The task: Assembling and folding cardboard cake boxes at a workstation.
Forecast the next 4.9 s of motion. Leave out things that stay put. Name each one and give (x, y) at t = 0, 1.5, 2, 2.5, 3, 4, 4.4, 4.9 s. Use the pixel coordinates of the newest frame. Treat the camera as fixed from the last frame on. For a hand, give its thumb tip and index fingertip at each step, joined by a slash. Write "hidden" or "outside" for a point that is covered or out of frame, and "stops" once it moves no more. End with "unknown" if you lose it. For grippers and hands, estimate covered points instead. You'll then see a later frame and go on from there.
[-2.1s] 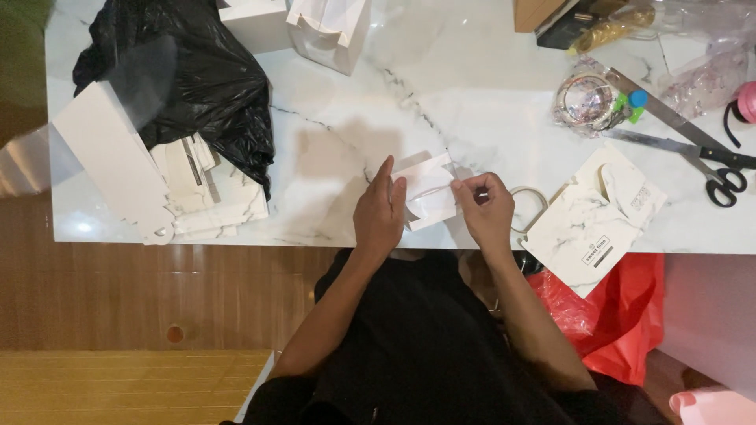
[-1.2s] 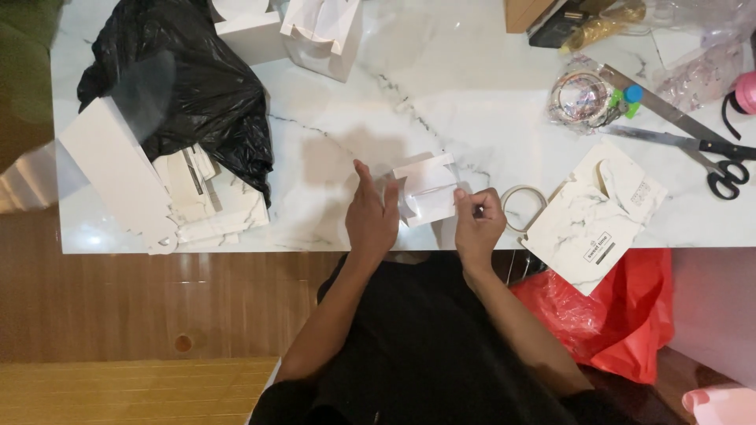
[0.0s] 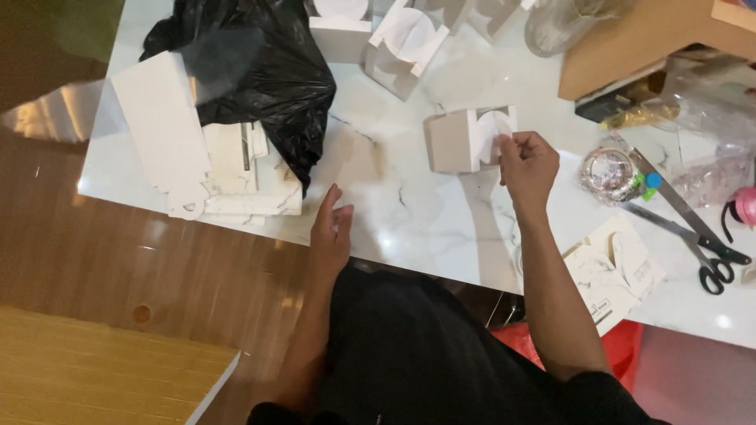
assembled white cake box with clear sides: (471, 139) (459, 92) stops
white cake box blank with handles and clear flaps: (163, 130) (169, 154) (230, 178) (397, 223) (414, 216) (437, 225) (423, 223) (424, 218)
left hand: (347, 208)/(334, 186) (127, 186)/(121, 187) (204, 250)/(207, 247) (362, 259)/(365, 254) (404, 258)/(389, 204) (408, 147)/(408, 151) (358, 219)/(341, 202) (391, 187)/(382, 189)
right hand: (503, 136)/(501, 145) (488, 223)/(491, 211) (456, 200)/(454, 189) (458, 209)/(450, 202) (449, 215)/(441, 212) (443, 208)/(451, 196) (431, 195)/(447, 201) (433, 199)/(449, 195)

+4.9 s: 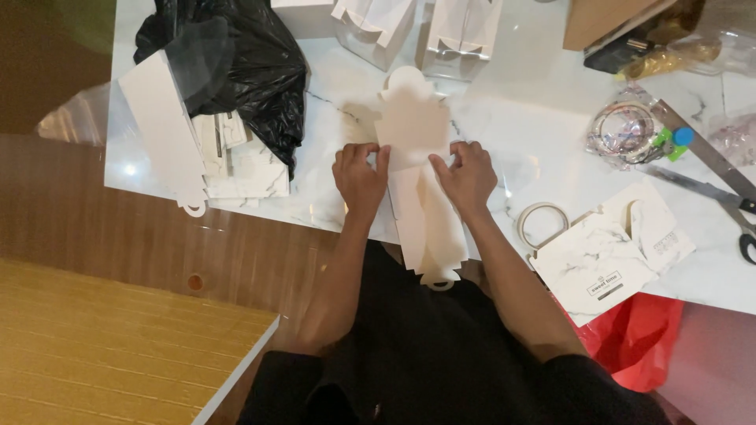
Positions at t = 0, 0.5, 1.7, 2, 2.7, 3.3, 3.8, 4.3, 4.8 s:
white cake box blank with handles and clear flaps: (419, 179) (423, 183) (421, 191) (418, 194) (413, 190) (399, 190) stops
left hand: (387, 148)/(378, 152) (388, 150)/(379, 156) (409, 175)/(383, 137) (407, 177)/(383, 138) (306, 260)/(312, 261) (382, 226)/(386, 213) (414, 232)/(395, 203) (420, 235)/(397, 201) (393, 226)/(376, 206)
right hand: (431, 159)/(450, 155) (427, 163)/(447, 148) (425, 152)/(430, 138) (421, 155)/(419, 132) (439, 215)/(424, 198) (409, 214)/(401, 188) (425, 210)/(413, 192) (503, 151)/(550, 124) (493, 159)/(515, 132)

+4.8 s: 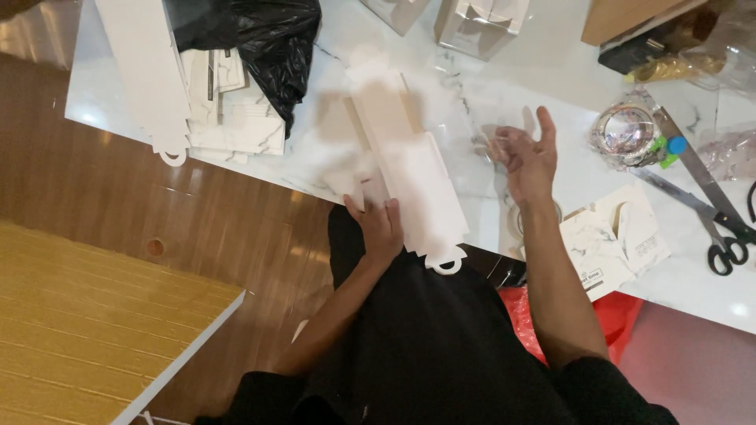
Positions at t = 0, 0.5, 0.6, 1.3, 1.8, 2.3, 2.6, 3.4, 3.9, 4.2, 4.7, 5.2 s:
white cake box blank with handles and clear flaps: (405, 159) (405, 160) (403, 160) (421, 151) (417, 149) (411, 150) (405, 152) (413, 154) (424, 156) (416, 151) (420, 146) (427, 151)
left hand: (396, 200)/(380, 178) (402, 203)/(381, 174) (402, 203)/(382, 173) (383, 200)/(365, 182) (414, 236)/(415, 240) (408, 231)/(419, 241) (421, 236)/(427, 217) (425, 224)/(429, 224) (427, 213)/(429, 213) (426, 207)/(427, 208) (430, 205)/(434, 208) (429, 200)/(432, 201)
right hand: (507, 140)/(531, 115) (431, 177)/(439, 152) (432, 176)/(435, 155) (472, 164)/(471, 162) (430, 223)/(424, 202) (422, 222)/(420, 200) (429, 238)/(428, 209) (436, 244)/(434, 232) (456, 222)/(476, 200) (467, 207)/(472, 207) (464, 210)/(460, 190) (469, 232)/(465, 213)

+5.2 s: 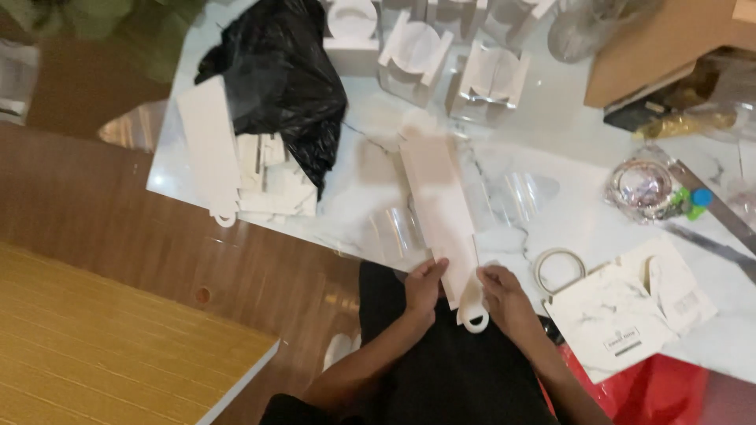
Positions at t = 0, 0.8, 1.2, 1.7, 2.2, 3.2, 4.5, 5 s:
white cake box blank with handles and clear flaps: (441, 213) (435, 215) (424, 203) (423, 206) (419, 201) (429, 208) (425, 234) (427, 256)
left hand: (443, 259)/(447, 260) (423, 305)/(430, 288) (426, 295)/(430, 288) (430, 292)/(419, 286) (427, 286)/(419, 262) (420, 293)/(424, 273) (378, 183)/(366, 166) (383, 214)/(390, 198)
right hand: (483, 292)/(479, 273) (487, 299)/(478, 268) (476, 301)/(461, 287) (469, 294)/(464, 279) (454, 275)/(446, 249) (451, 296)/(455, 272) (460, 262)/(452, 233) (412, 259)/(408, 212)

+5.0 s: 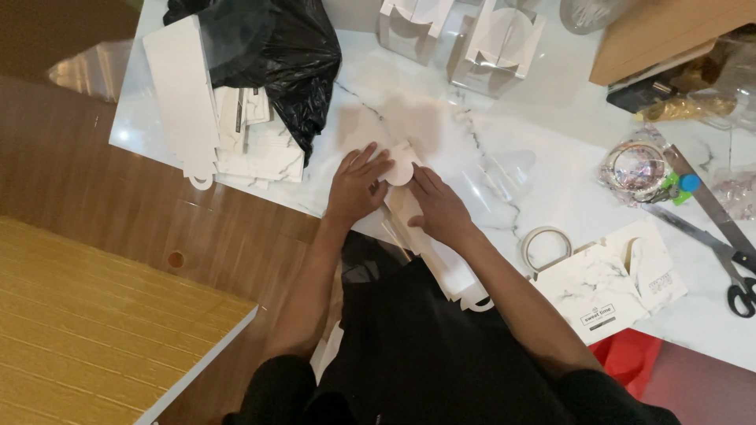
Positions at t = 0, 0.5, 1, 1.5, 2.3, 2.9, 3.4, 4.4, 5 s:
white cake box blank with handles and clear flaps: (428, 224) (431, 223) (428, 195) (439, 195) (428, 191) (426, 200) (430, 194) (450, 202) (440, 198)
left hand: (382, 178)/(391, 161) (400, 182)/(395, 171) (384, 162)/(381, 149) (382, 157)/(379, 145) (344, 161)/(342, 142) (367, 166)/(354, 151) (385, 146)/(366, 128) (405, 185)/(405, 148) (399, 173)/(395, 140)
right hand: (411, 227)/(409, 177) (410, 226)/(411, 176) (490, 245)/(486, 236) (513, 251)/(511, 240) (520, 221)/(514, 236) (488, 227)/(493, 221) (482, 232)/(489, 231) (522, 223)/(498, 203) (475, 245)/(477, 218)

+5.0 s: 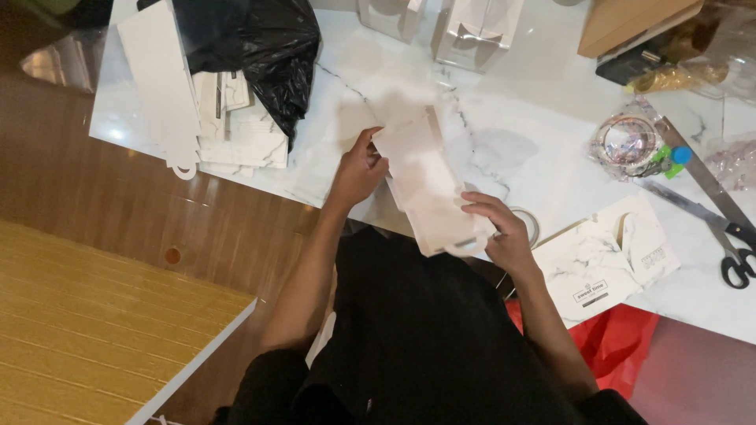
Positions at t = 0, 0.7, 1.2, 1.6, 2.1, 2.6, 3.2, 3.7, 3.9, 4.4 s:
white cake box blank with handles and clear flaps: (428, 184) (418, 156) (426, 167) (446, 144) (438, 145) (436, 132) (431, 154) (443, 173) (439, 176) (434, 180)
left hand: (385, 159)/(381, 125) (385, 161)/(384, 138) (423, 221)/(414, 200) (436, 204)/(413, 189) (437, 200)/(409, 161) (442, 204)/(446, 167) (394, 116)/(389, 94) (429, 161)/(428, 160) (440, 185)/(433, 164) (438, 183)/(431, 176)
right hand: (464, 231)/(465, 203) (437, 194)/(456, 184) (457, 211)/(460, 187) (464, 190)/(492, 191) (479, 184)/(488, 171) (474, 187)/(472, 171) (462, 201)/(461, 187) (465, 202)/(462, 191) (462, 205)/(460, 194) (459, 206)/(456, 189)

